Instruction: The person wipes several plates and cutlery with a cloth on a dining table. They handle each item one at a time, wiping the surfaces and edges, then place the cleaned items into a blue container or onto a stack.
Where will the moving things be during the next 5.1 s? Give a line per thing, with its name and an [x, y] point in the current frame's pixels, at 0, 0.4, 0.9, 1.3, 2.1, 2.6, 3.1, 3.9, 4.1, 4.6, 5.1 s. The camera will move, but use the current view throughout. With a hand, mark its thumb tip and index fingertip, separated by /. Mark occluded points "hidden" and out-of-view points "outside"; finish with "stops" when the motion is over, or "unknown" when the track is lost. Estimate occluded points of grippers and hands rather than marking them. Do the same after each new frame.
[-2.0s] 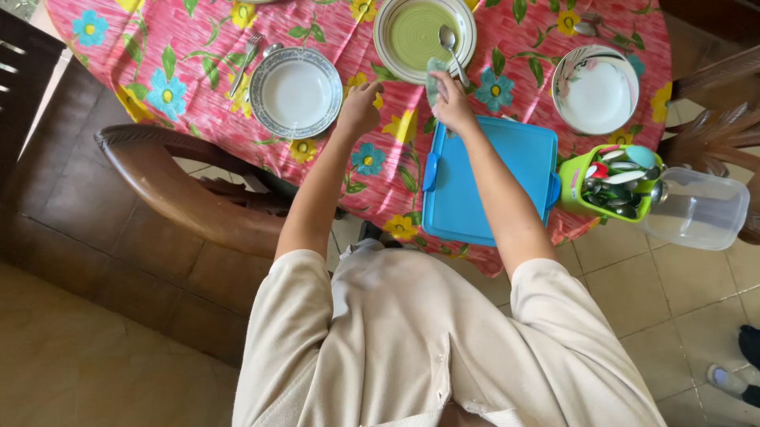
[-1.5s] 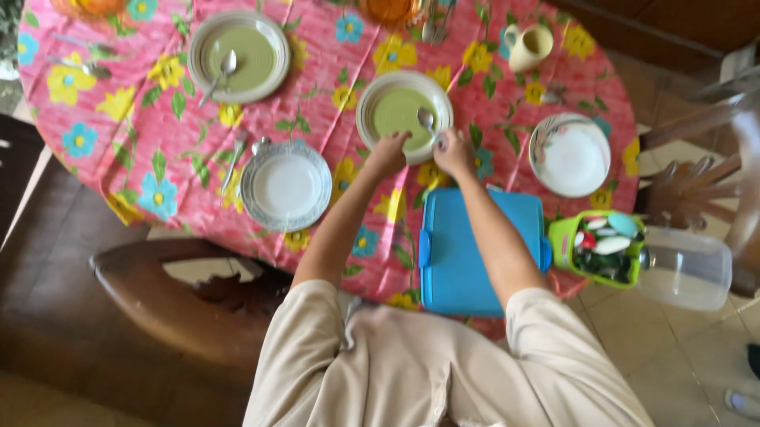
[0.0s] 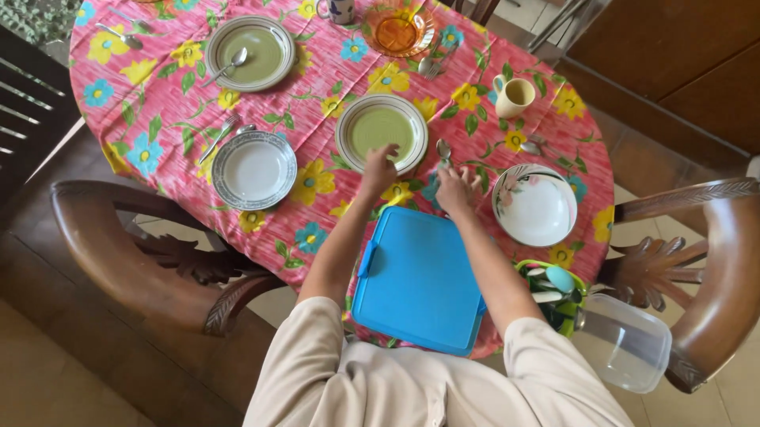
blue-green and pink cloth: [449, 178] [382, 153] [387, 136] [376, 144] [383, 127] [406, 130] [400, 126] [378, 126] [371, 146] [376, 122] [380, 127]
left hand: [391, 164]/[400, 146] [366, 155]/[368, 134] [361, 159]/[361, 130] [361, 159]/[366, 131] [366, 158]/[369, 131] [364, 162]/[372, 136] [363, 160]/[371, 136] [359, 158]/[365, 133] stops
right hand: [440, 181]/[435, 174] [382, 162]/[382, 128] [377, 155]/[376, 128] [376, 162]/[371, 146] [371, 151]/[372, 132] [387, 152]/[395, 132] [384, 145]/[395, 128] [365, 151]/[373, 132] [362, 176]/[367, 157] [371, 141]/[373, 124] [374, 148]/[374, 129]

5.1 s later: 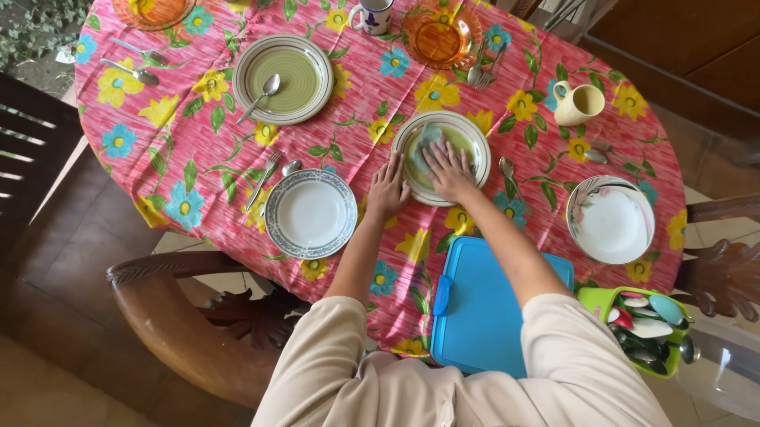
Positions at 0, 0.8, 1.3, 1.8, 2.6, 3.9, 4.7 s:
blue-green and pink cloth: [427, 147] [418, 146] [431, 137] [442, 156] [427, 146] [435, 130] [439, 167]
left hand: [409, 184]/[405, 155] [406, 183]/[403, 154] [406, 184]/[405, 154] [405, 184]/[408, 153] [406, 184]/[410, 155] [407, 184]/[408, 172] [415, 182]/[416, 163]
right hand: [423, 171]/[420, 149] [399, 172]/[406, 153] [419, 162]/[425, 140] [419, 188]/[433, 158] [424, 177]/[419, 148] [423, 157]/[422, 135] [440, 193]/[431, 176]

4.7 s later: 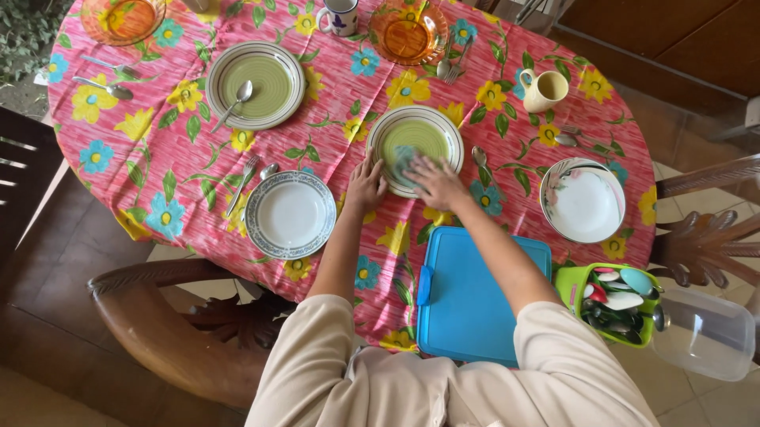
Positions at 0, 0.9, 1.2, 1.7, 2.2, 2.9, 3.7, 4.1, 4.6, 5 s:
blue-green and pink cloth: [406, 163] [448, 180] [471, 193] [449, 186] [438, 176] [410, 196] [340, 222] [278, 191] [258, 160] [257, 155]
green plate with striped rim: [414, 151] [414, 151] [414, 151] [414, 151] [398, 151] [417, 155] stops
metal spoon: [235, 103] [235, 103] [235, 103] [235, 103] [235, 103] [235, 103] [235, 103] [235, 103] [235, 103] [250, 111]
left hand: [385, 179]/[384, 159] [430, 212]/[436, 200] [435, 212]/[442, 200] [392, 207]/[385, 184] [373, 196]/[358, 167] [370, 198]/[368, 163] [302, 231]/[298, 203] [232, 197]/[235, 175] [236, 150]/[236, 131] [259, 134]/[257, 131]
right hand: [409, 187]/[400, 172] [458, 193]/[449, 182] [477, 197]/[471, 181] [451, 181]/[453, 167] [430, 181]/[436, 165] [412, 186]/[414, 179] [317, 213]/[322, 204] [257, 179]/[255, 164] [243, 152]/[238, 129] [244, 145]/[242, 124]

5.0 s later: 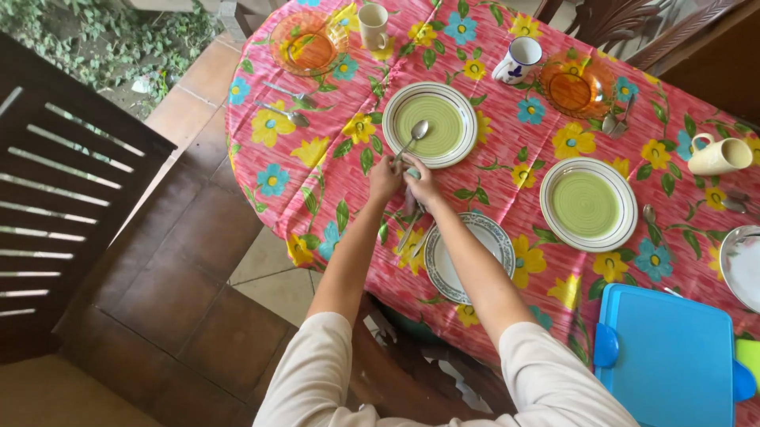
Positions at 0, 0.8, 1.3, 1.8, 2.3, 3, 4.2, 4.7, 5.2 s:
blue-green and pink cloth: [411, 184] [478, 190] [643, 230] [656, 260] [661, 244] [502, 190] [498, 175] [605, 210] [618, 233]
green plate with striped rim: [430, 125] [430, 125] [430, 125] [430, 125] [430, 125] [430, 125] [458, 135] [558, 171] [574, 194]
metal spoon: [411, 140] [493, 157] [647, 200] [659, 233] [666, 222] [651, 213] stops
left hand: [404, 162]/[397, 158] [464, 187]/[464, 183] [633, 226]/[627, 201] [613, 237]/[621, 224] [584, 225]/[590, 213] [412, 180]/[404, 161] [422, 160]/[411, 155] [513, 187]/[494, 158] [528, 201]/[513, 190]
right hand: [400, 173]/[400, 152] [464, 177]/[470, 160] [634, 233]/[630, 211] [643, 258]/[645, 243] [646, 237]/[654, 228] [488, 183]/[490, 165] [489, 158]/[499, 150] [595, 191]/[610, 176] [610, 212]/[615, 199]

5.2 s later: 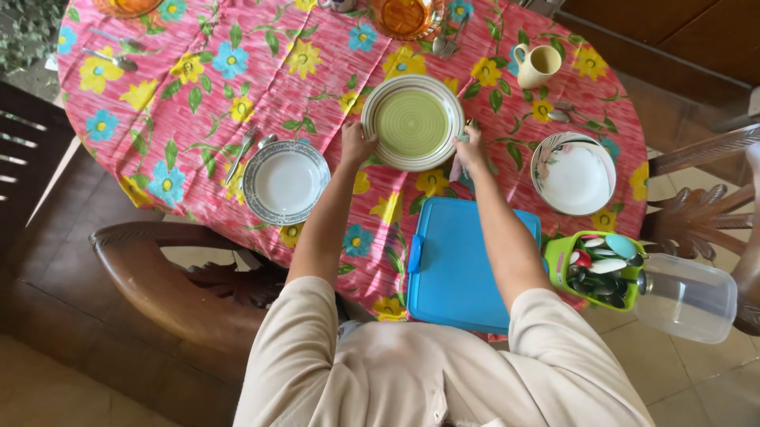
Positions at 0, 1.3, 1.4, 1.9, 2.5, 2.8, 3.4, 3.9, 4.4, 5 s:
blue-green and pink cloth: [461, 158] [453, 156] [451, 156] [454, 158] [458, 155] [457, 157] [457, 153] [457, 156] [459, 162] [483, 210]
green plate with striped rim: [412, 122] [412, 123] [410, 124] [409, 126] [414, 123] [414, 123] [414, 122] [414, 125] [414, 126] [429, 173]
left hand: [378, 134]/[367, 125] [375, 133]/[360, 118] [375, 135]/[360, 121] [375, 138]/[365, 131] [382, 135]/[369, 132] [380, 135]/[370, 131] [380, 135]/[369, 130] [381, 138]/[367, 126] [379, 132]/[367, 124] [385, 180]/[373, 170]
right hand: [448, 137]/[458, 125] [450, 138]/[461, 129] [449, 138]/[461, 129] [447, 138]/[456, 129] [456, 139]/[460, 132] [455, 141]/[459, 133] [456, 140]/[461, 133] [454, 141]/[462, 133] [456, 142]/[465, 132] [475, 191]/[487, 177]

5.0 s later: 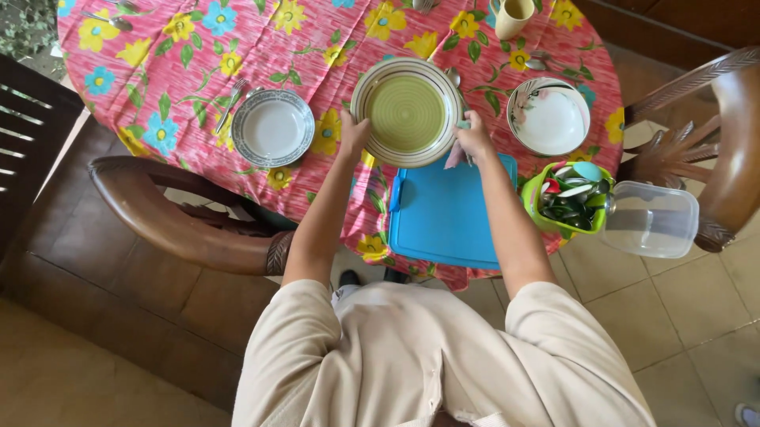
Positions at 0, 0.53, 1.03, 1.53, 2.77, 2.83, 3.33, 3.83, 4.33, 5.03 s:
blue-green and pink cloth: [458, 147] [482, 199] [487, 199] [510, 204] [422, 191] [419, 182] [439, 213] [437, 224] [428, 227] [422, 217]
green plate with striped rim: [407, 113] [433, 160] [436, 174] [448, 184] [427, 201] [426, 202] [430, 218] stops
left hand: [366, 121]/[355, 113] [395, 170]/[386, 158] [407, 194]/[392, 181] [416, 206]/[402, 198] [401, 222]/[373, 199] [401, 225]/[371, 202] [403, 233]/[378, 213] [394, 235]/[371, 224] stops
right hand: [450, 127]/[461, 115] [477, 180]/[485, 169] [480, 178]/[490, 165] [494, 194]/[498, 168] [429, 195]/[415, 189] [425, 185]/[412, 176] [439, 228]/[432, 210] [447, 231]/[436, 225] [446, 231]/[428, 229] [422, 234]/[416, 222]

